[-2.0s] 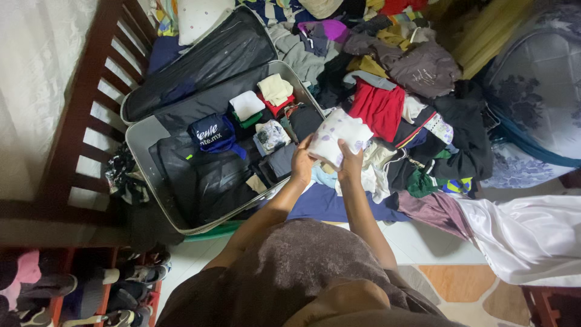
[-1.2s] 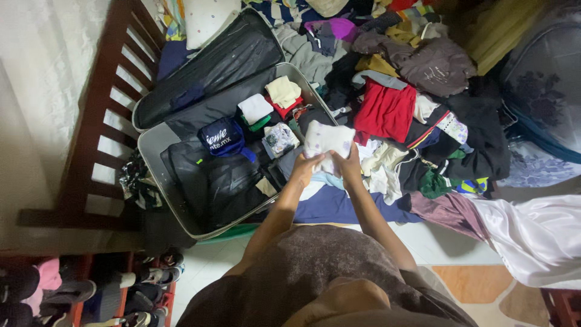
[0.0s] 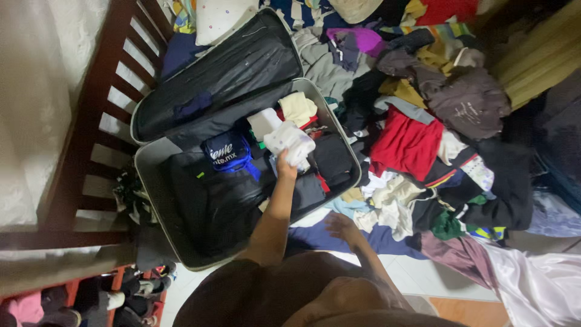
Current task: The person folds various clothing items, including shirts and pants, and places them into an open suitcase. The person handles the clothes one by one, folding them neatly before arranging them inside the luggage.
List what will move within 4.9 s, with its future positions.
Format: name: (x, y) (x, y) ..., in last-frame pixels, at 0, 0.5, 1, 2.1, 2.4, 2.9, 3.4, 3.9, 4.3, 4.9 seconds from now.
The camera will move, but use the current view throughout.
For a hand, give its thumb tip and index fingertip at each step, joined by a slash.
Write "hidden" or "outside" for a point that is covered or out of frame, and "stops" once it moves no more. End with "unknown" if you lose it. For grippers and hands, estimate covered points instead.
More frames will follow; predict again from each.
white garment with purple spots: (290, 143) (270, 118) (275, 120) (265, 123) (265, 125) (261, 122) (269, 115) stops
left hand: (285, 144)/(286, 138) (277, 119)/(276, 111) (275, 117)/(281, 115) (286, 130)/(276, 109) (283, 136)/(274, 113) (282, 129)/(276, 111) (310, 151)/(312, 151) (335, 173)/(337, 174) (361, 188)/(362, 193) (376, 189)/(377, 190)
right hand: (336, 215)/(327, 212) (317, 218)/(307, 217) (318, 215)/(310, 215) (308, 218)/(306, 212) (316, 216)/(310, 215) (303, 208)/(298, 206) (312, 202)/(303, 200) (334, 192)/(329, 185) (382, 186)/(377, 180) (460, 178)/(458, 179)

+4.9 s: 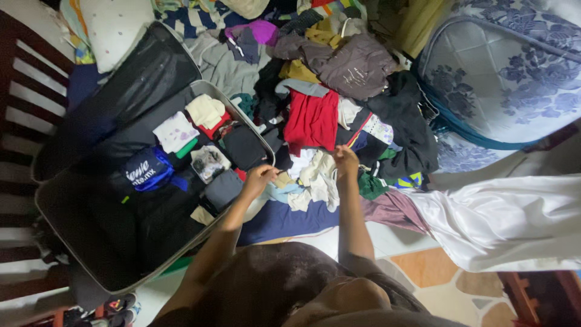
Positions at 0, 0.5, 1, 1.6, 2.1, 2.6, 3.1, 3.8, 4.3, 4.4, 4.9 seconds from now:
white boxer shorts with black patterned trim: (348, 112) (348, 112) (348, 108) (340, 104) (334, 130) (268, 191) (253, 187) (245, 190) (225, 174) (228, 172) (220, 172)
left hand: (273, 171)/(277, 171) (258, 174)/(261, 173) (247, 183)/(251, 184) (248, 175)/(253, 172) (249, 167)/(253, 165) (259, 167)/(253, 141) (237, 179)/(228, 157) (233, 171)/(230, 170) (234, 173)/(229, 184) (234, 175)/(236, 178) (230, 172)/(230, 169)
right hand: (344, 141)/(343, 142) (362, 128)/(362, 131) (358, 106)/(353, 108) (346, 104)/(348, 105) (344, 113)/(345, 113) (295, 156)/(295, 152) (291, 161)/(296, 140) (264, 162)/(262, 158) (233, 184)/(241, 162) (233, 186)/(243, 163) (221, 190)/(236, 161)

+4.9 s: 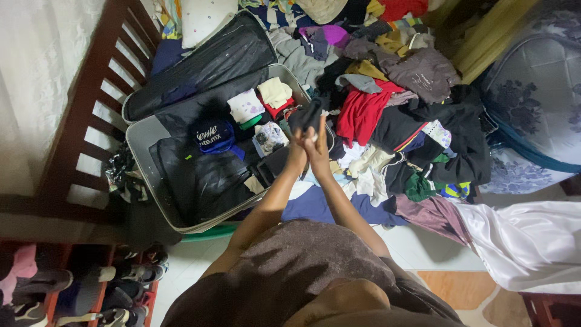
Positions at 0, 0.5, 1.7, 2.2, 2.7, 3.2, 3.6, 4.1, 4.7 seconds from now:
white boxer shorts with black patterned trim: (311, 123) (318, 141) (323, 131) (307, 132) (308, 135) (303, 136) (316, 136) (323, 130) (314, 128)
left hand: (313, 130)/(310, 130) (308, 127)/(297, 110) (317, 149)/(306, 131) (297, 149)/(299, 141) (309, 150)/(311, 142) (317, 141)/(305, 121) (324, 159)/(318, 127) (320, 153)/(297, 130) (307, 156)/(306, 140)
right hand: (309, 138)/(325, 116) (329, 134)/(331, 126) (336, 133)/(327, 127) (319, 142)/(339, 133) (321, 134)/(321, 121) (304, 148)/(320, 127) (334, 144)/(330, 137) (349, 143)/(341, 131) (334, 146)/(326, 135)

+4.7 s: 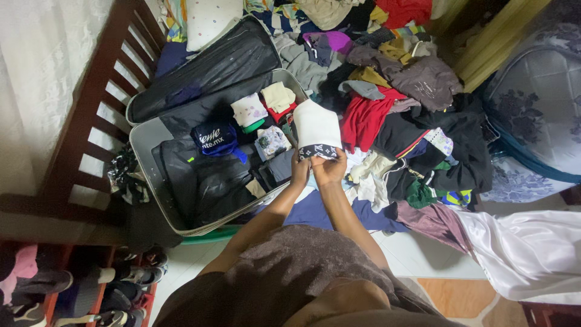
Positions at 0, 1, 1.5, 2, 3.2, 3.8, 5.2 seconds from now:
white boxer shorts with black patterned trim: (318, 130) (319, 134) (336, 134) (350, 135) (308, 133) (247, 117) (276, 138)
left hand: (310, 157)/(309, 142) (301, 144)/(309, 138) (311, 146)/(311, 134) (341, 148)/(333, 137) (296, 143)/(294, 141) (242, 124)/(236, 125) (275, 143)/(262, 129)
right hand: (338, 148)/(330, 137) (327, 143)/(316, 143) (339, 141)/(339, 137) (361, 137)/(355, 135) (318, 147)/(316, 145) (301, 160)/(295, 157) (317, 171)/(310, 172)

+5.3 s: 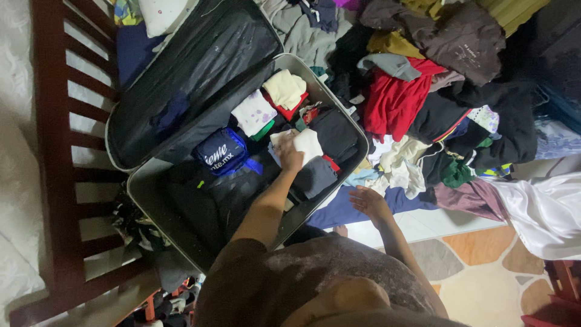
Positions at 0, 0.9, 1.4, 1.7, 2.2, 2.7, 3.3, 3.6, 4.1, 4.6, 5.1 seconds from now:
white boxer shorts with black patterned trim: (301, 146) (290, 137) (285, 141) (289, 146) (303, 147) stops
black boxer shorts with colored stripes: (441, 119) (441, 119) (441, 119) (441, 119) (441, 119) (441, 119) (441, 119) (441, 119) (441, 119) (438, 107) (434, 106)
left hand: (305, 149)/(291, 129) (305, 152)/(303, 126) (301, 151)/(297, 126) (298, 155)/(292, 128) (313, 171)/(312, 165) (345, 173)/(345, 178) (375, 173)/(378, 173) (386, 176)/(385, 175) (372, 180)/(372, 181) (368, 171)/(369, 170) (377, 159)/(378, 158)
right hand: (368, 189)/(356, 188) (357, 189)/(347, 186) (356, 200)/(348, 195) (356, 200)/(348, 196) (353, 200)/(343, 197) (367, 188)/(356, 186) (424, 170)/(415, 163) (451, 159)/(445, 154) (461, 132)/(464, 130) (435, 121)/(436, 127) (441, 108)/(434, 119)

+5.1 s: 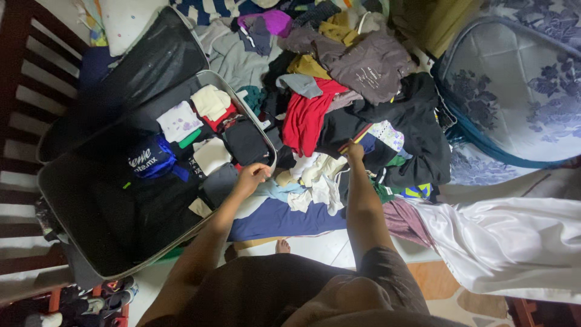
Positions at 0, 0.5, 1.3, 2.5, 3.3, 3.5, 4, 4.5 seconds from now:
black boxer shorts with colored stripes: (345, 130) (346, 121) (285, 160) (236, 206) (264, 194) (262, 186) (253, 159) (246, 171)
left hand: (265, 170)/(269, 169) (264, 172)/(268, 171) (267, 168)/(257, 153) (198, 178)/(216, 170) (209, 169)/(212, 173) (218, 153)/(225, 167) (236, 168)/(248, 172) (220, 201)/(225, 161)
right hand: (348, 132)/(345, 142) (350, 119)/(347, 125) (320, 148)/(307, 148) (249, 193)/(241, 167) (307, 173)/(303, 169) (299, 155)/(297, 148) (251, 171)/(257, 157) (232, 186)/(245, 162)

